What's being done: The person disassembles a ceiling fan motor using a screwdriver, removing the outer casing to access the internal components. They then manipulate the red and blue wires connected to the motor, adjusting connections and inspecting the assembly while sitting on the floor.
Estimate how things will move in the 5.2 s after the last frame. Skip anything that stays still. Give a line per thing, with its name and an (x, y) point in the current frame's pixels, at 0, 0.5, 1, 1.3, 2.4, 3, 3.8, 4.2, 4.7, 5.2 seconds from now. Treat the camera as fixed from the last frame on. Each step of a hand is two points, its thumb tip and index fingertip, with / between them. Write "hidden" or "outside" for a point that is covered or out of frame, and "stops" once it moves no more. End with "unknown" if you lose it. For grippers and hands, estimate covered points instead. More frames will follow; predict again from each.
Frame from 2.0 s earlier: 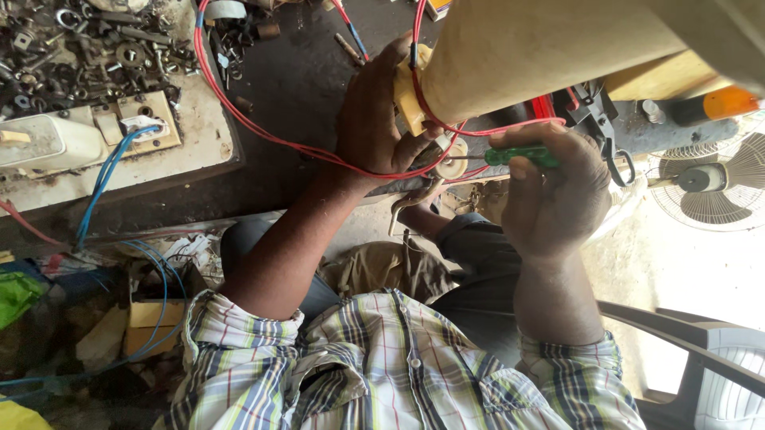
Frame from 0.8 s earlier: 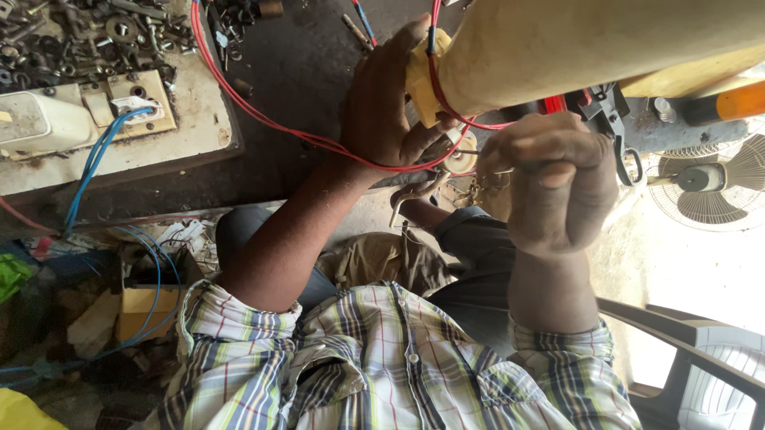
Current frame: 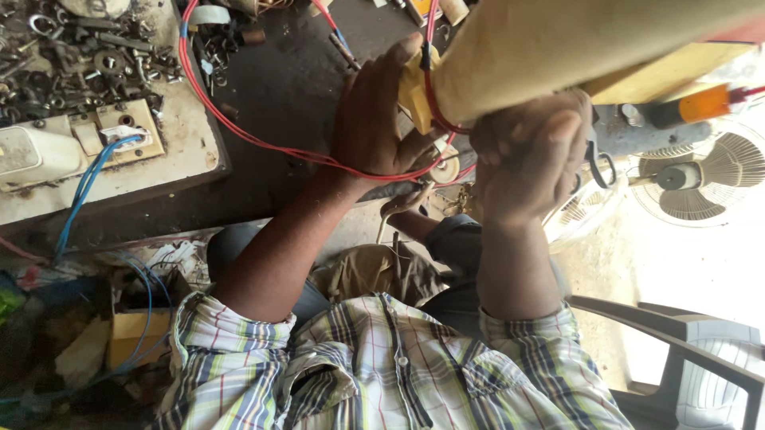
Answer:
cream fan stand with motor: (544, 45) (498, 37) (469, 14) (453, 23) (479, 19) (481, 11) (488, 1) outside outside (495, 3)
red wire with blue tape: (275, 147) (275, 147) (275, 147) (275, 147) (275, 147) (275, 147) (275, 147) (275, 147) (275, 147) (255, 132)
left hand: (449, 132)/(408, 41) (445, 119)/(407, 34) (447, 127)/(396, 38) (446, 127)/(412, 46) (444, 121)/(397, 28) (442, 121)/(391, 30) (441, 116)/(396, 26) (443, 113)/(392, 21) (446, 115)/(399, 20) (448, 111)/(402, 17)
right hand: (577, 127)/(531, 138) (570, 117)/(524, 124) (563, 128)/(516, 137) (572, 146)/(523, 157) (472, 131)/(493, 109) (485, 121)/(520, 122) (478, 130)/(511, 110) (475, 145)/(449, 114) (461, 146)/(458, 122) (456, 131)/(472, 104)

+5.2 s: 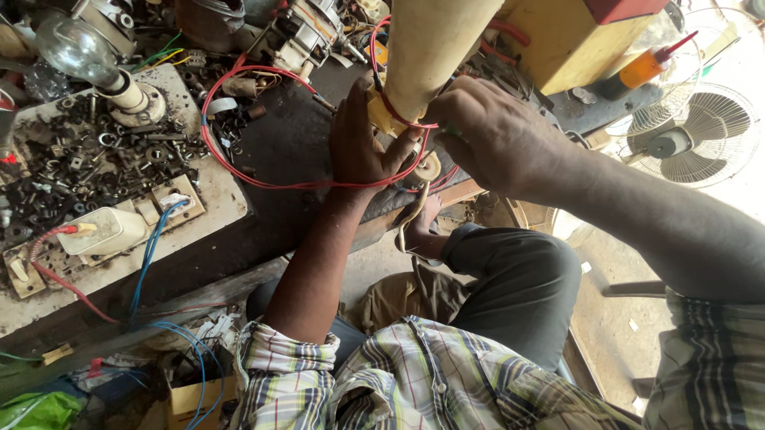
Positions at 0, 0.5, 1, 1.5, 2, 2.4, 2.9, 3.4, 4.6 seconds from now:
cream fan stand with motor: (433, 45) (436, 41) (435, 41) (436, 43) (434, 42) (437, 43) (435, 38) (453, 14) (451, 23)
green-handled screwdriver: hidden hidden hidden hidden hidden hidden (579, 120) (492, 80) (492, 80)
red wire with blue tape: (277, 186) (279, 186) (292, 214) (290, 227) (295, 203) (326, 255) (324, 236) stops
right hand: (432, 140)/(437, 116) (444, 170)/(448, 153) (434, 185)/(427, 172) (426, 178)/(422, 166) (460, 152)/(454, 141) (463, 212)/(449, 197) (607, 103)/(607, 94) (473, 150)/(483, 140) (423, 162)/(430, 151)

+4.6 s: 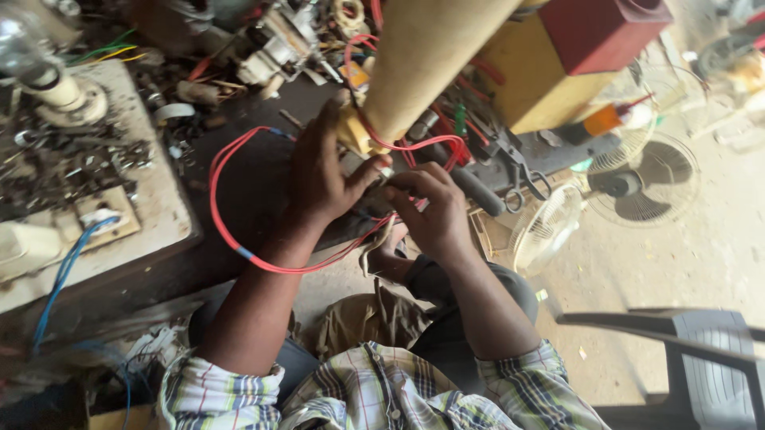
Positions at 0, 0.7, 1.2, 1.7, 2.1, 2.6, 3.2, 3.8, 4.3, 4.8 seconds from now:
cream fan stand with motor: (421, 60) (419, 65) (422, 62) (413, 68) (408, 71) (408, 64) (415, 74) (407, 76) (403, 79) (397, 75)
orange-red-handled screwdriver: hidden hidden hidden hidden hidden hidden (550, 194) (451, 248) (437, 248) (429, 249)
right hand: (388, 193)/(395, 183) (392, 196)/(392, 184) (403, 189)/(408, 176) (501, 178)/(505, 170) (496, 170)/(504, 164) (459, 136)/(476, 124) (542, 216)/(533, 207) (470, 275)/(472, 255) (451, 274)/(452, 251) (435, 273)/(440, 249)

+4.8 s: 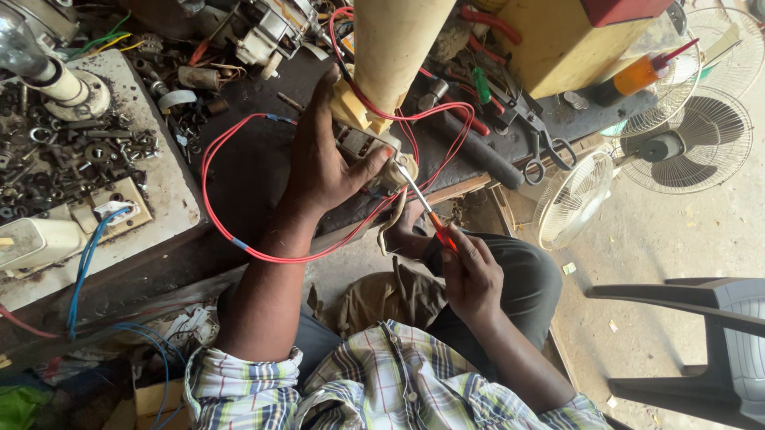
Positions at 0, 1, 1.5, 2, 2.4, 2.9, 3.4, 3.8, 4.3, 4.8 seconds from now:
cream fan stand with motor: (394, 45) (362, 27) outside (338, 25) (371, 51) (349, 18) outside outside outside outside
orange-red-handled screwdriver: (440, 227) (516, 101) hidden hidden hidden hidden hidden hidden hidden hidden
left hand: (385, 149)/(328, 73) (360, 134)/(328, 85) (351, 127)/(324, 92) (352, 128)/(324, 93) (353, 131)/(316, 83) (357, 126)/(323, 78) (355, 125)/(323, 77) (359, 116)/(329, 72) stops
right hand: (448, 251)/(452, 227) (517, 137)/(543, 104) (470, 209)/(489, 182) (494, 153)/(495, 140) (498, 157)/(503, 154) (413, 187)/(418, 172) (389, 175)/(393, 163) (391, 168)/(397, 156) (396, 172)/(394, 159) (390, 164)/(399, 150)

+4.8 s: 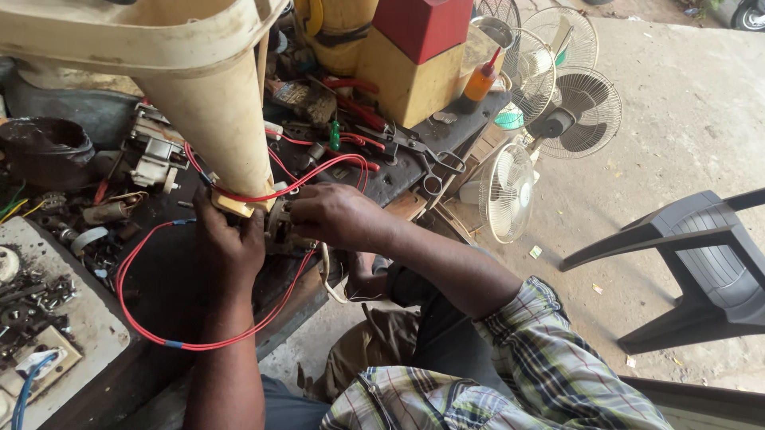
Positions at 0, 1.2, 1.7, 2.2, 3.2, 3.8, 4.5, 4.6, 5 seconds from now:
cream fan stand with motor: (215, 107) (257, 108) (248, 101) (219, 101) (209, 100) (251, 110) (230, 124) (276, 135) (435, 157)
red wire with blue tape: (197, 346) (197, 346) (197, 346) (197, 346) (197, 346) (197, 346) (205, 374) (222, 387) outside
left hand: (260, 207)/(213, 182) (262, 208)/(212, 185) (258, 207)/(219, 189) (257, 207)/(208, 179) (253, 206)/(211, 186) (255, 206)/(209, 184) (254, 210)/(235, 193) (275, 215)/(254, 192) (379, 240)/(361, 205)
right hand: (295, 234)/(298, 219) (302, 238)/(298, 223) (293, 241)/(297, 222) (295, 235)/(295, 220) (295, 236)/(287, 223) (297, 236)/(290, 225) (310, 250)/(304, 238) (331, 259)/(325, 247) (427, 297)/(419, 282)

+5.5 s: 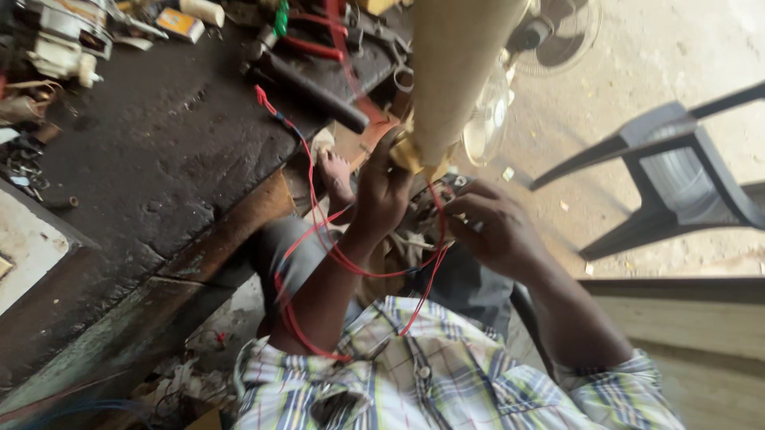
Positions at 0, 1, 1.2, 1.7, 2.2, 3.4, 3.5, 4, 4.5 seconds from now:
cream fan stand with motor: (454, 66) (480, 127) (478, 129) (459, 127) (463, 131) (451, 125) (449, 126) (452, 128) (443, 125)
red wire with blue tape: (323, 352) (357, 273) stops
left hand: (412, 163)/(400, 127) (441, 203)/(444, 181) (438, 205)/(441, 182) (432, 201)/(435, 182) (433, 204)/(435, 182) (429, 200)/(431, 183) stops
right hand: (450, 224)/(448, 214) (451, 242)/(449, 235) (446, 240)/(448, 236) (444, 237)/(439, 230) (442, 238)/(440, 231) (439, 233)/(442, 227) (439, 234)/(442, 228) (437, 236)/(444, 233) (431, 232)/(444, 231)

